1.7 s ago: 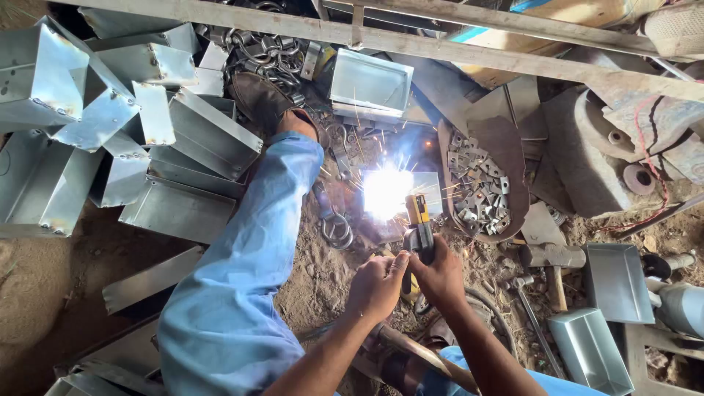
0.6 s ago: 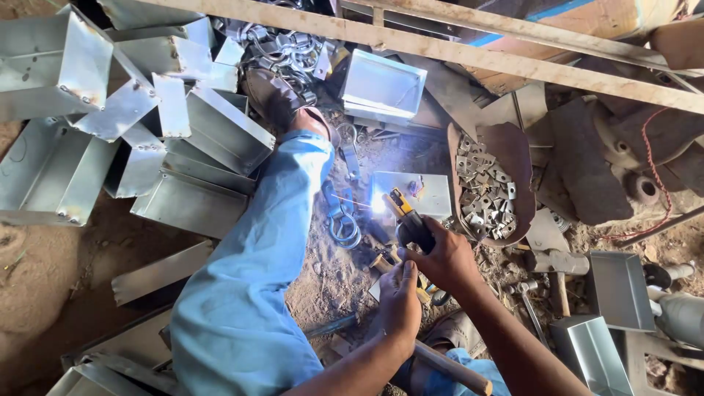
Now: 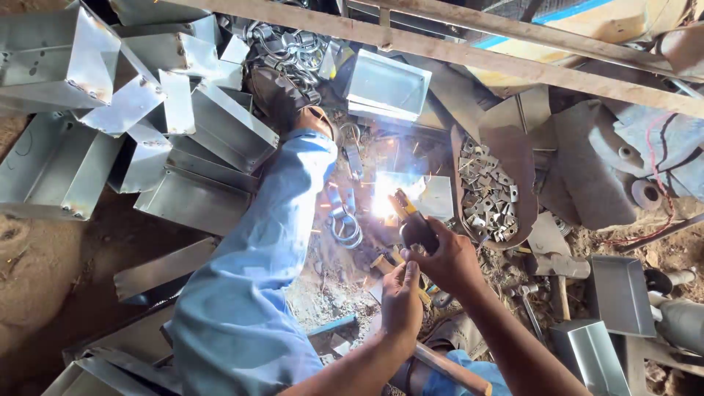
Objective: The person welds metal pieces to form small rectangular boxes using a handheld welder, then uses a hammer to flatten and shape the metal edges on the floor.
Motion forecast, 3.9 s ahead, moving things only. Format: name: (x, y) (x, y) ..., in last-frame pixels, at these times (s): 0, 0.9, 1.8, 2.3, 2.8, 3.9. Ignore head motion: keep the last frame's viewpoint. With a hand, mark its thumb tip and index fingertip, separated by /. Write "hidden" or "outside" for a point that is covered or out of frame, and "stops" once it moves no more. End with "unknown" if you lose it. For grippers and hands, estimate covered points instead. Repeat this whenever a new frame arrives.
yellow and black welding electrode holder: (414, 221) (417, 217) (413, 222) (424, 220) (509, 245) (514, 263)
left hand: (410, 263)/(408, 263) (414, 263)/(409, 261) (411, 264)/(414, 263) (421, 266)/(426, 268) (449, 287)/(446, 280) (452, 176)/(447, 172)
right hand: (406, 254)/(427, 220) (405, 251)/(428, 214) (408, 255)/(422, 220) (411, 255)/(434, 224) (483, 266)/(495, 266) (483, 271)/(492, 276)

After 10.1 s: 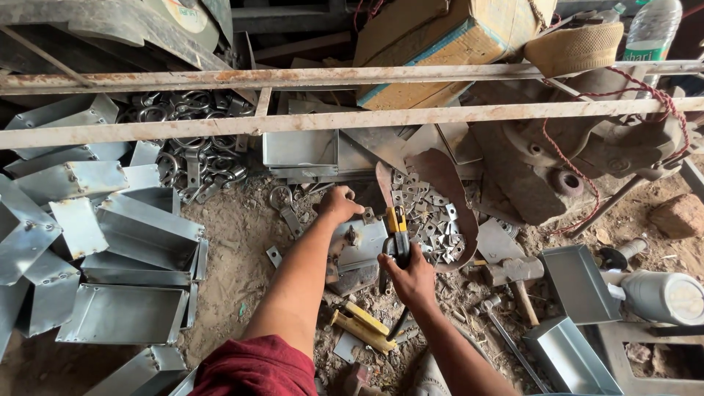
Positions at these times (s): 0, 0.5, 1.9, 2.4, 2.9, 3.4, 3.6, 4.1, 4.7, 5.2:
yellow and black welding electrode holder: (398, 234) (408, 239) (404, 242) (414, 233) (403, 234) (388, 237) stops
left hand: (361, 211)/(351, 202) (361, 210)/(351, 201) (363, 210)/(353, 196) (363, 208)/(349, 198) (357, 205)/(347, 201) (311, 180)/(306, 171) (304, 181)/(302, 174) (303, 182)/(299, 181) (289, 183)/(289, 181) (285, 182)/(286, 178)
right hand: (382, 257)/(399, 251) (396, 254)/(399, 254) (388, 258)/(401, 249) (393, 256)/(406, 253) (387, 258)/(405, 245) (377, 261)/(391, 246) (375, 261)/(390, 252) (374, 260)/(389, 250) (377, 259)/(401, 231) (372, 262)/(391, 249)

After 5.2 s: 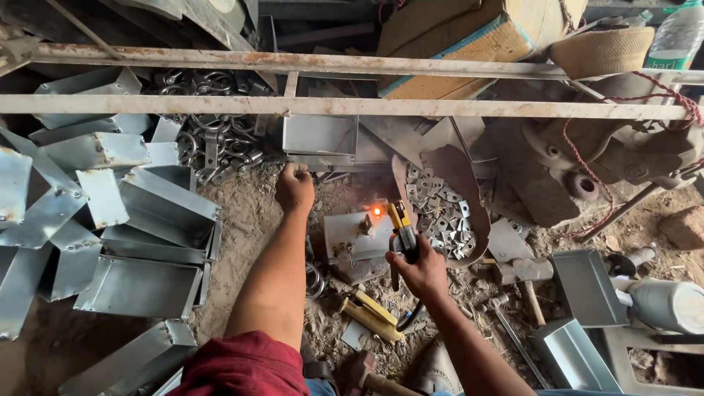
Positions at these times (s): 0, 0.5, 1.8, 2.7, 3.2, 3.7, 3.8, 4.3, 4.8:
left hand: (303, 172)/(304, 168) (307, 174)/(304, 175) (295, 180)/(298, 177) (293, 183)/(295, 181) (294, 184)/(294, 182) (290, 189)/(292, 185) stops
right hand: (387, 255)/(405, 244) (390, 258)/(405, 250) (403, 252)/(415, 250) (411, 249)/(420, 247) (396, 260)/(408, 255) stops

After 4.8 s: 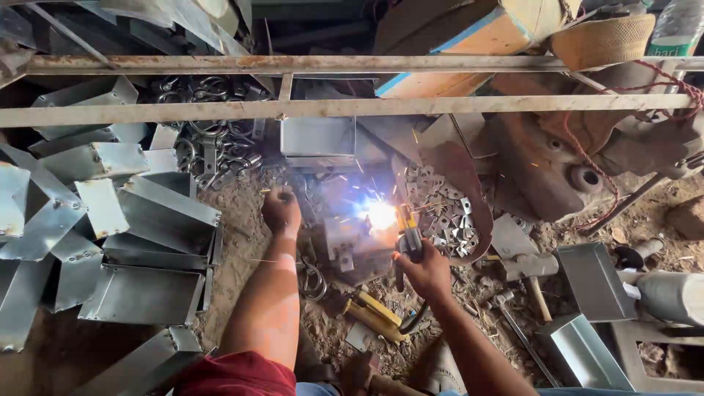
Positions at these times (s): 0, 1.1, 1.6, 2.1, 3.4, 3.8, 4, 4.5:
yellow and black welding electrode holder: (409, 232) (411, 230) (432, 225) (455, 293) (451, 312) stops
small sheet-metal box with welded tabs: (359, 236) (359, 236) (359, 236) (359, 236) (365, 233) (367, 233) (377, 228) (403, 229)
left hand: (285, 192)/(288, 190) (287, 193)/(286, 191) (285, 194)/(286, 192) (296, 190)/(297, 186) (321, 205)/(308, 212) (319, 210)/(314, 215) (325, 211)/(321, 217) (376, 216)/(370, 214)
right hand: (397, 257)/(408, 249) (397, 253)/(412, 246) (413, 247)/(427, 242) (455, 317)/(469, 299) (456, 370)/(450, 332) (455, 377)/(448, 339) (459, 381)/(448, 343) outside/(463, 358)

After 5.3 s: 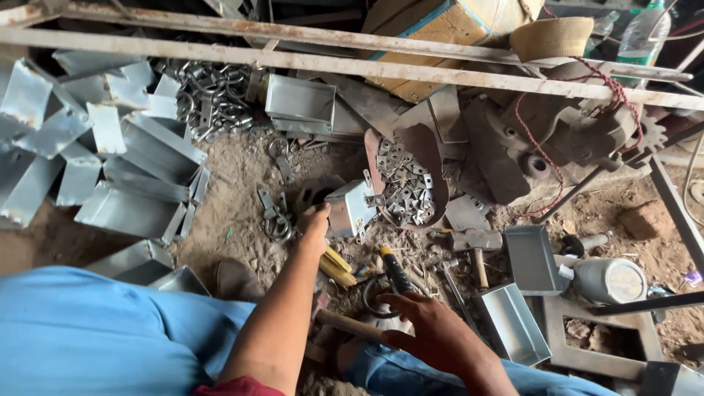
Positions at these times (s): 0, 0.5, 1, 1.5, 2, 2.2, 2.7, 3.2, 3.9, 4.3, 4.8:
small sheet-metal box with welded tabs: (351, 209) (362, 214) (365, 221) (368, 218) (349, 191) (345, 194) (344, 229) (351, 214) (342, 269) (340, 288) (347, 289)
left hand: (328, 202)/(326, 204) (345, 207)/(345, 208) (351, 225)/(353, 230) (355, 222)/(356, 238) (317, 168)/(318, 176) (309, 177)/(312, 184) (355, 216)/(350, 217) (337, 209)/(340, 216) (321, 242)/(308, 260) (322, 257)/(303, 269) (327, 269)/(308, 272)
right hand: (381, 335)/(372, 293) (386, 331)/(376, 292) (406, 327)/(401, 294) (402, 327)/(396, 290) (405, 328)/(398, 292) (407, 329)/(399, 293) (404, 331)/(397, 293) (403, 328)/(398, 289) (361, 260)/(357, 249) (353, 273)/(355, 267) (356, 260)/(350, 255)

